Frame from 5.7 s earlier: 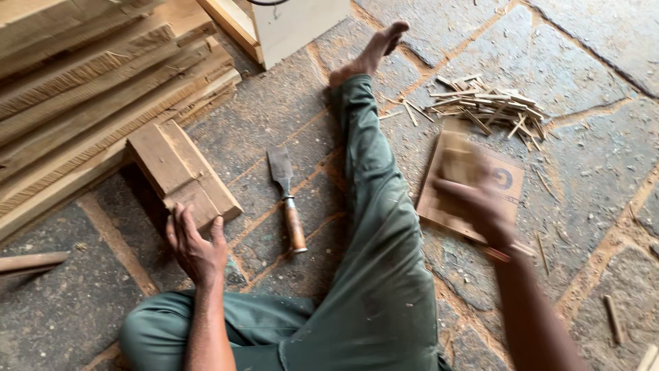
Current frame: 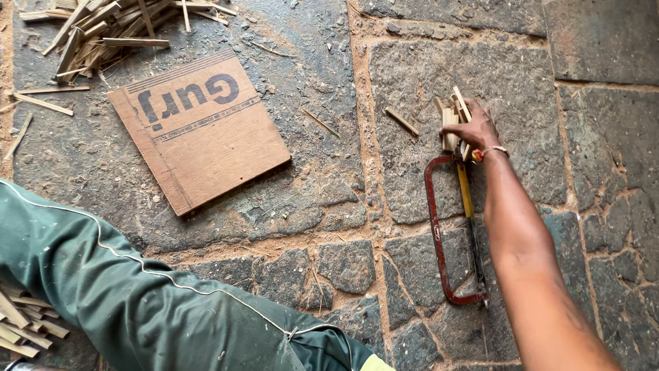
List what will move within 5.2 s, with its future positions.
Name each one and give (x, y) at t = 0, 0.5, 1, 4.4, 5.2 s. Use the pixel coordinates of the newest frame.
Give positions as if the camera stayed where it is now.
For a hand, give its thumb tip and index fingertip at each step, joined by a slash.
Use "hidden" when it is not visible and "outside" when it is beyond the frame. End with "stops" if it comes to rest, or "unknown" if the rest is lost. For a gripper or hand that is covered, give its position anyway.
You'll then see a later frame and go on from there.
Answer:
small bunch of short wooden sticks: (455, 122) (445, 116) (475, 93) hidden hidden
few short wooden sticks: hidden hidden (448, 122) (358, 111) hidden
right hand: (431, 129)/(460, 89) (416, 125)/(449, 76) (449, 89)/(463, 80) (360, 114)/(366, 105) (146, 169)/(150, 127)

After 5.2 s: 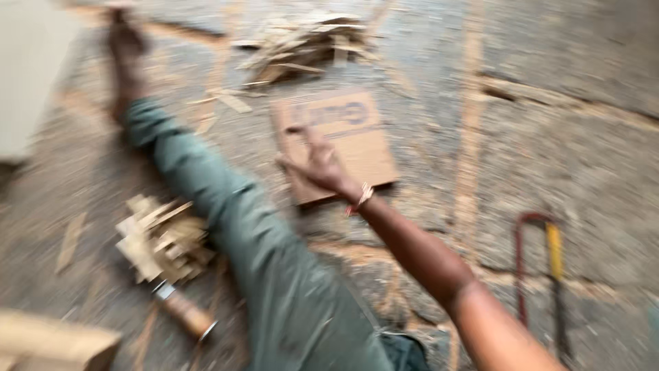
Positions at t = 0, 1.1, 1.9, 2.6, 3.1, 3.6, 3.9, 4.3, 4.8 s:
wide chisel with wooden handle: (162, 290) (162, 290) (162, 290) (179, 282) (157, 279) (125, 296) (129, 302) (138, 332) (152, 358)
short wooden stick: (70, 242) (70, 242) (70, 242) (67, 293) (64, 339) (65, 364) (80, 354) (119, 353) (84, 351)
left hand: (106, 185)/(59, 181) outside outside (85, 215)/(83, 218) (50, 347)/(37, 343) outside outside (90, 352)/(70, 357) (99, 360)/(71, 360)
right hand: (282, 163)/(292, 132) (468, 99)/(482, 95) (186, 218)/(180, 199) (215, 324)/(208, 275) (185, 312)/(187, 287) (186, 305)/(167, 287) (197, 295)/(184, 278) (225, 321)/(208, 297) (232, 341)/(214, 318)

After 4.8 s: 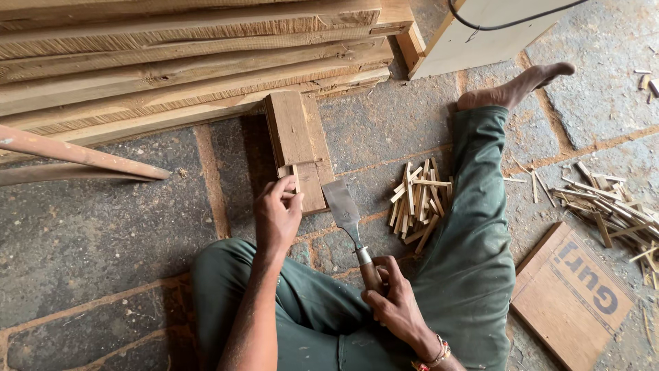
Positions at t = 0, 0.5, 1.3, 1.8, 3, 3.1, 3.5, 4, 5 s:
wide chisel with wooden handle: (360, 249) (362, 249) (361, 250) (361, 249) (362, 249) (362, 249) (361, 249) (362, 248) (362, 284)
short wooden stick: (295, 181) (304, 186) (305, 185) (304, 185) (312, 184) stops
left hand: (302, 197)/(295, 180) (310, 207)/(308, 188) (312, 208)/(306, 193) (313, 205)/(306, 194) (320, 203)/(315, 202) (321, 202)/(316, 202) (318, 195)/(315, 203) (317, 194)/(313, 199) (400, 295)/(367, 274)
right hand: (364, 294)/(369, 267) (366, 293)/(372, 263) (366, 292)/(372, 263) (366, 291)/(372, 261) (363, 283)/(377, 258) (364, 284)/(377, 259) (364, 283)/(377, 259) (364, 283)/(377, 258) (391, 308)/(368, 309)

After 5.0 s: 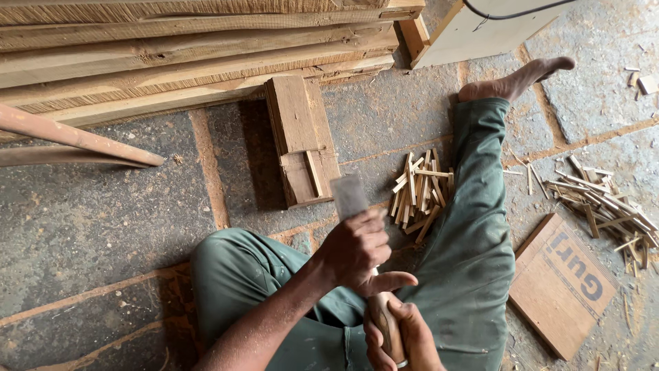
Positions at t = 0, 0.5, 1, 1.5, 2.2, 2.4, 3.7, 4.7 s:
wide chisel with wooden handle: (371, 273) (367, 286) (365, 282) (367, 278) (360, 277) (359, 279) (364, 259) (363, 277)
left hand: (406, 284)/(370, 264) (403, 276)/(362, 271) (394, 265)/(362, 268) (398, 264)/(364, 261) (387, 258)/(356, 260) (386, 254)/(360, 257) (311, 178)/(306, 182) (389, 246)/(358, 255)
right hand: (394, 297)/(370, 298) (376, 316)/(383, 287) (373, 310)/(381, 279) (376, 311)/(380, 281) (367, 311)/(370, 280) (372, 312)/(375, 281) (370, 297)/(377, 269) (374, 318)/(377, 288)

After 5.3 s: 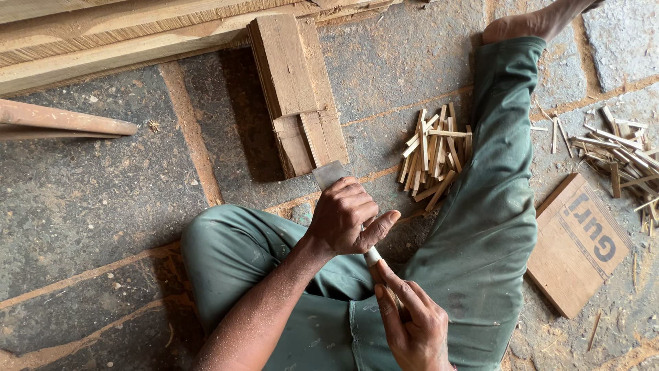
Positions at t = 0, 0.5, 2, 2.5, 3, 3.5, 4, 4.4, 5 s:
wide chisel with wooden handle: (369, 250) (368, 250) (359, 244) (355, 226) (348, 199) (338, 190) (333, 191) (351, 186) (362, 208)
short wooden stick: (311, 140) (311, 140) (311, 140) (311, 140) (311, 140) (311, 140) (311, 140) (311, 140) (295, 131)
thin curved wood shaving: hidden hidden hidden hidden hidden hidden (216, 79) (188, 75) (188, 75)
left hand: (397, 217)/(363, 226) (396, 217)/(362, 225) (392, 210)/(387, 179) (389, 196)/(389, 152) (381, 169)/(385, 150) (331, 137)/(315, 122) (240, 105)/(208, 99) (258, 111)/(252, 109) (300, 137)/(294, 143)
right hand: (379, 291)/(383, 261) (379, 292)/(382, 262) (369, 286)/(369, 260) (363, 262)/(363, 239) (356, 231)/(356, 212) (343, 222)/(344, 200) (334, 224)/(337, 203) (359, 224)/(362, 202) (366, 239)/(371, 220)

